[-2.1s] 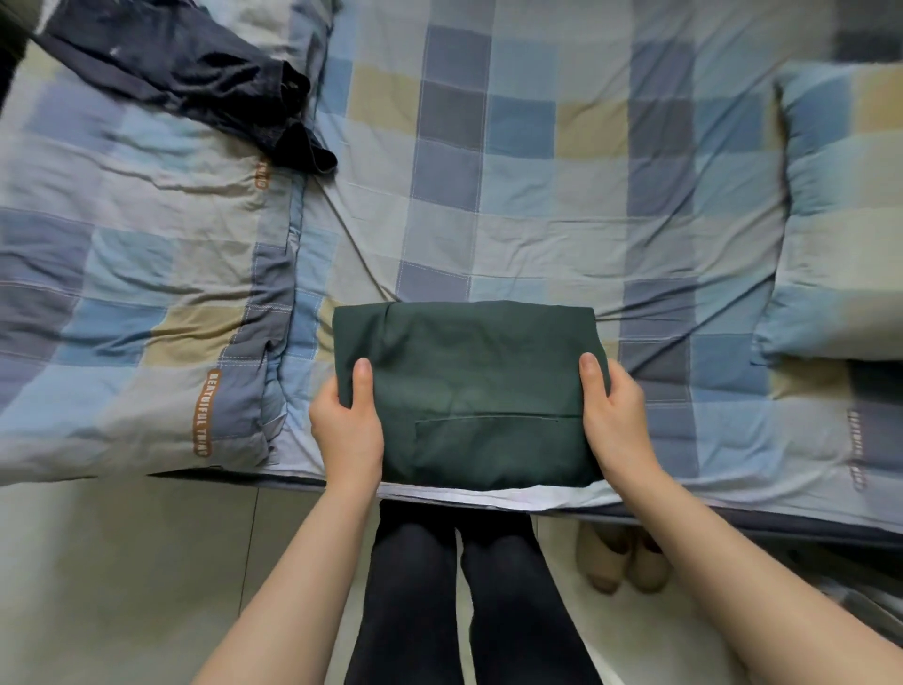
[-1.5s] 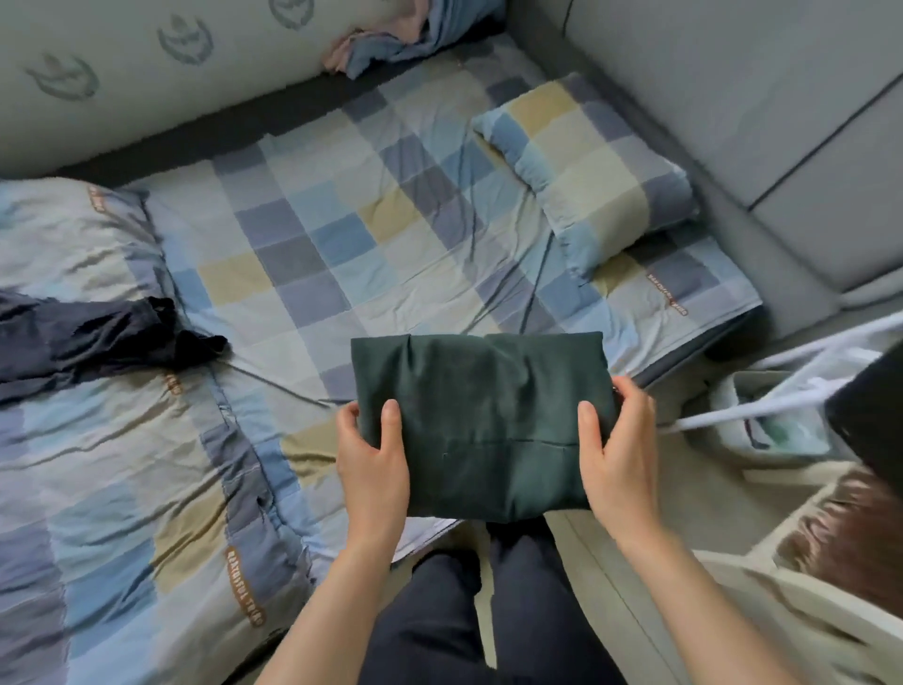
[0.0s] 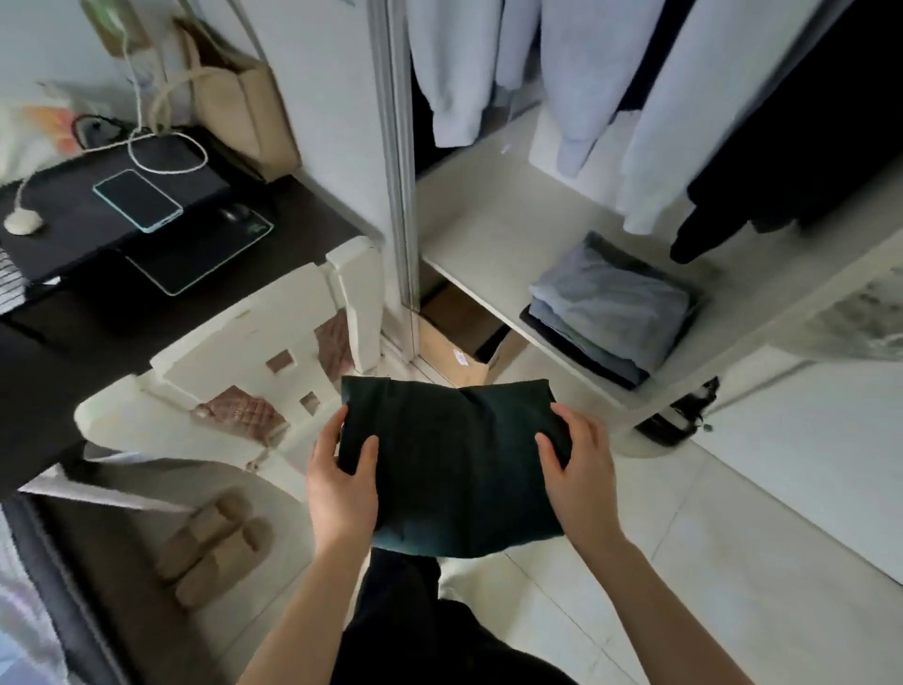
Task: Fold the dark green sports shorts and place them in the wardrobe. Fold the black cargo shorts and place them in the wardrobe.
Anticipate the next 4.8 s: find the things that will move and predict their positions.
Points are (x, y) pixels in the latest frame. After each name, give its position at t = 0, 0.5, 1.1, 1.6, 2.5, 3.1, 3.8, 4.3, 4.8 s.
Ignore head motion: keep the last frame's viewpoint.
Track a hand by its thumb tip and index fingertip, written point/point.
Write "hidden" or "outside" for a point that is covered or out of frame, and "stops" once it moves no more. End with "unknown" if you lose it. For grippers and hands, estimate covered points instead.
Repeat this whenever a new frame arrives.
dark green sports shorts: (454, 466) (531, 326) (610, 286) (613, 284) (623, 294) (623, 294) hidden hidden hidden
left hand: (367, 433)/(344, 405) (470, 277)/(469, 253) (559, 292)/(581, 255) (562, 278)/(581, 280) (497, 329)/(514, 314) (389, 434)/(393, 421) outside outside unknown
right hand: (542, 435)/(555, 407) (610, 331)/(628, 319) (657, 322)/(675, 289) (642, 342)/(664, 300) (554, 347)/(567, 326) (451, 403)/(438, 387) outside outside outside

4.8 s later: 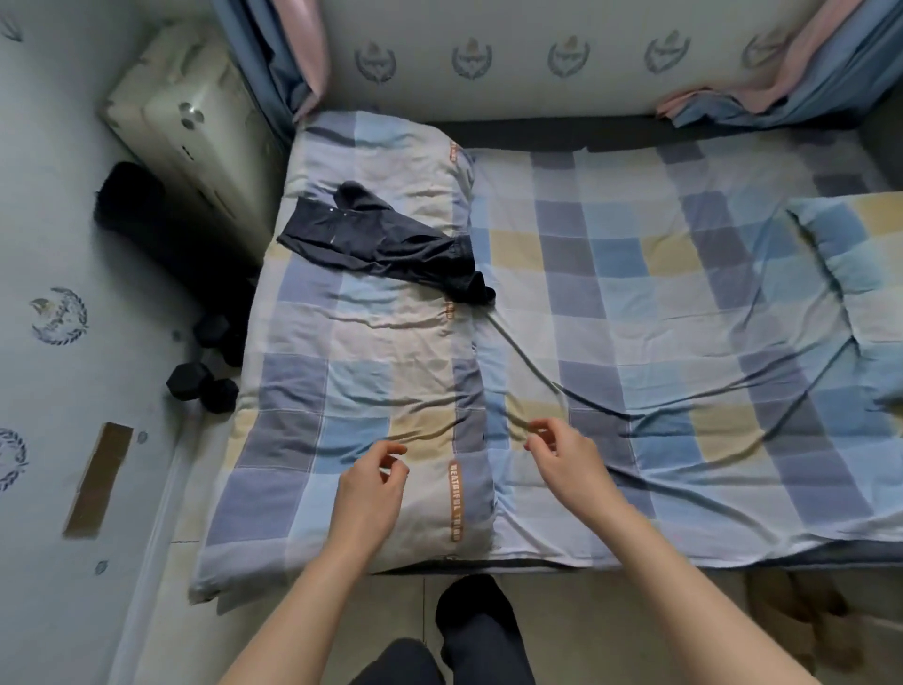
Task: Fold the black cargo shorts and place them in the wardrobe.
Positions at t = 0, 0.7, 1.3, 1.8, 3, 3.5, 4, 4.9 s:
black cargo shorts: (384, 244) (384, 244) (388, 242) (388, 280) (348, 417) (289, 459) (440, 428) outside
left hand: (399, 462)/(407, 452) (445, 310)/(445, 300) (452, 282)/(454, 277) (384, 346)/(382, 338) (334, 459)/(343, 428) (241, 402)/(301, 419) (330, 346)/(448, 324) (639, 428)/(641, 423)
right hand: (530, 433)/(526, 427) (506, 299)/(503, 304) (472, 301)/(483, 286) (445, 339)/(448, 336) (335, 486)/(322, 455) (409, 417)/(371, 394) (653, 429)/(678, 408) outside

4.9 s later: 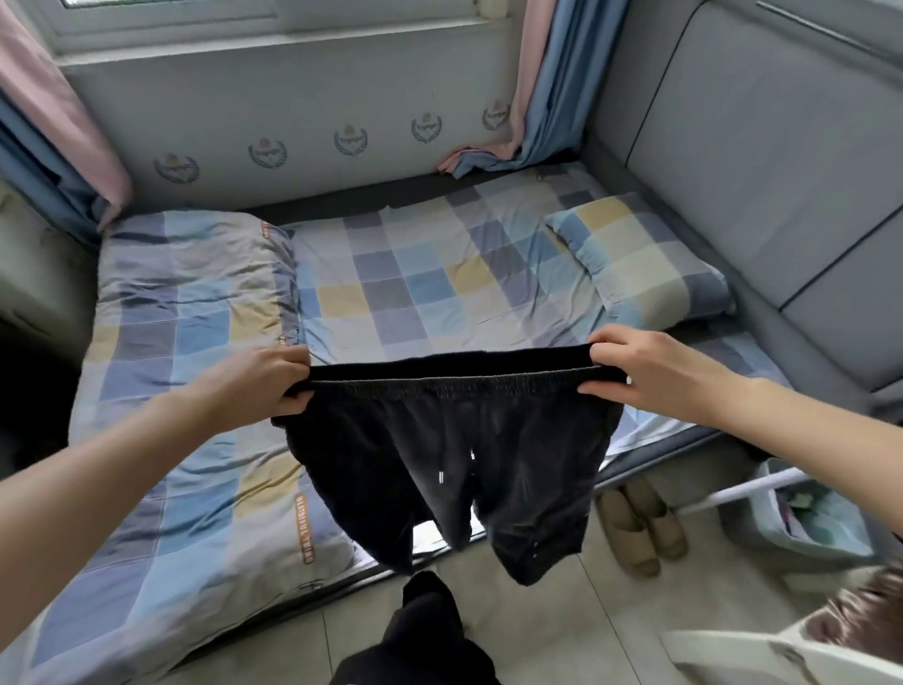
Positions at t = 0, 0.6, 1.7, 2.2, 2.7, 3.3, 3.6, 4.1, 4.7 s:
black cargo shorts: (454, 445) (455, 337) (506, 362) (475, 415) (459, 382) (459, 382) (460, 382) (459, 381) (440, 388)
left hand: (301, 398)/(289, 393) (335, 323)/(316, 304) (396, 317)/(384, 307) (395, 372)/(390, 372) (377, 325)/(366, 312) (489, 415)/(487, 393) (471, 416)/(486, 385) (529, 386)/(524, 389) (496, 399)/(500, 396)
right hand: (583, 386)/(610, 372) (584, 293)/(596, 265) (548, 262)/(548, 262) (504, 335)/(507, 336) (490, 291)/(499, 283) (556, 375)/(566, 373) (578, 396)/(580, 398) (550, 406)/(549, 394) (491, 322)/(498, 332)

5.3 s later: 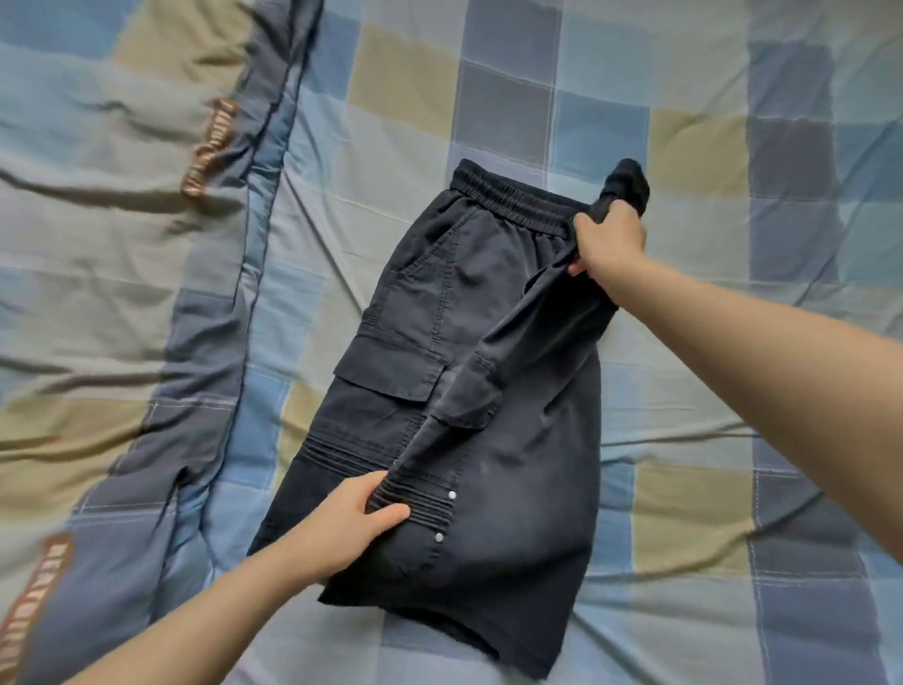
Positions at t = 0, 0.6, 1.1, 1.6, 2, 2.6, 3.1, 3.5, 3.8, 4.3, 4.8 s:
black cargo shorts: (473, 417) (443, 396) (444, 395) (444, 392) (444, 398) (454, 400) (471, 399) (490, 417) (488, 409) (493, 410) (468, 401)
left hand: (407, 509)/(418, 493) (278, 499)/(262, 514) (306, 434)/(291, 448) (308, 427)/(305, 458) (295, 430)/(313, 441) (308, 490)/(317, 495) (335, 548)/(343, 531) (322, 615)/(316, 569) (550, 557)/(566, 504) (647, 530)/(598, 509) (507, 529)/(506, 537)
right hand: (589, 211)/(595, 218) (421, 202)/(430, 194) (488, 188)/(498, 141) (487, 165)/(487, 120) (567, 471)/(572, 473) (602, 474)/(616, 481) (536, 583)/(535, 571) (637, 638)/(638, 628) (633, 463)/(644, 449) (604, 473)/(631, 495) (581, 523)/(529, 499)

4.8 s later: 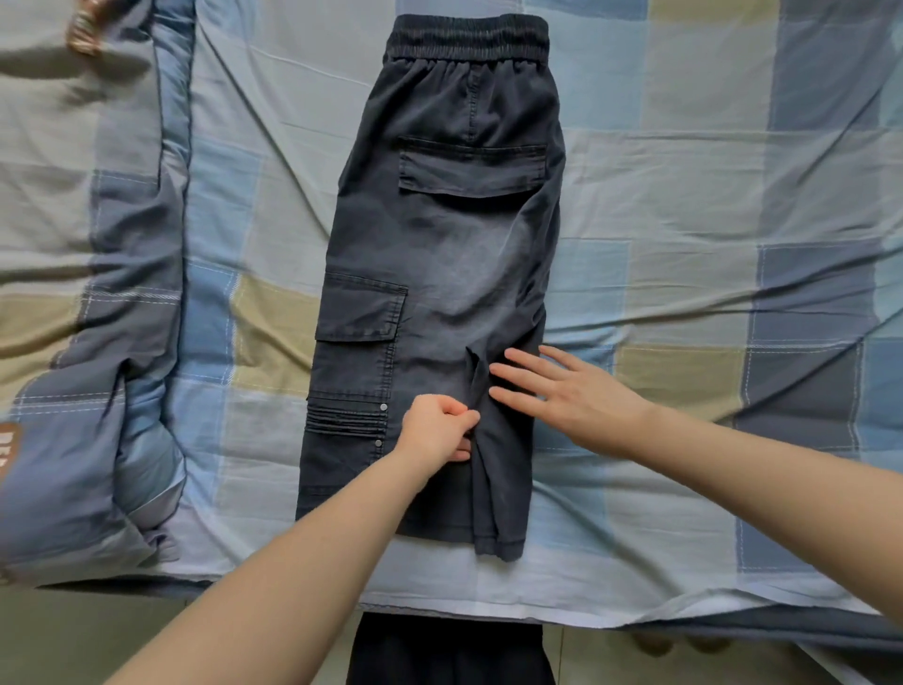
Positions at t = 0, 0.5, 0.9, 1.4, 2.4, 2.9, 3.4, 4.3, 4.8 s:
black cargo shorts: (435, 290) (434, 287) (441, 284) (448, 221) (454, 217) (453, 304) (458, 363) (453, 335) (467, 359)
left hand: (477, 415)/(475, 423) (295, 423)/(363, 420) (316, 431)/(375, 428) (337, 306)/(334, 307) (347, 276)/(402, 288) (348, 379)/(399, 377) (324, 361)/(339, 377) (370, 323)/(330, 303) (371, 333)/(340, 311)
right hand: (553, 405)/(498, 384) (515, 427)/(479, 415) (530, 456)/(464, 438) (544, 315)/(535, 337) (557, 295)/(500, 302) (568, 382)/(515, 372) (584, 364)/(581, 383) (519, 322)/(571, 279) (548, 335)/(589, 293)

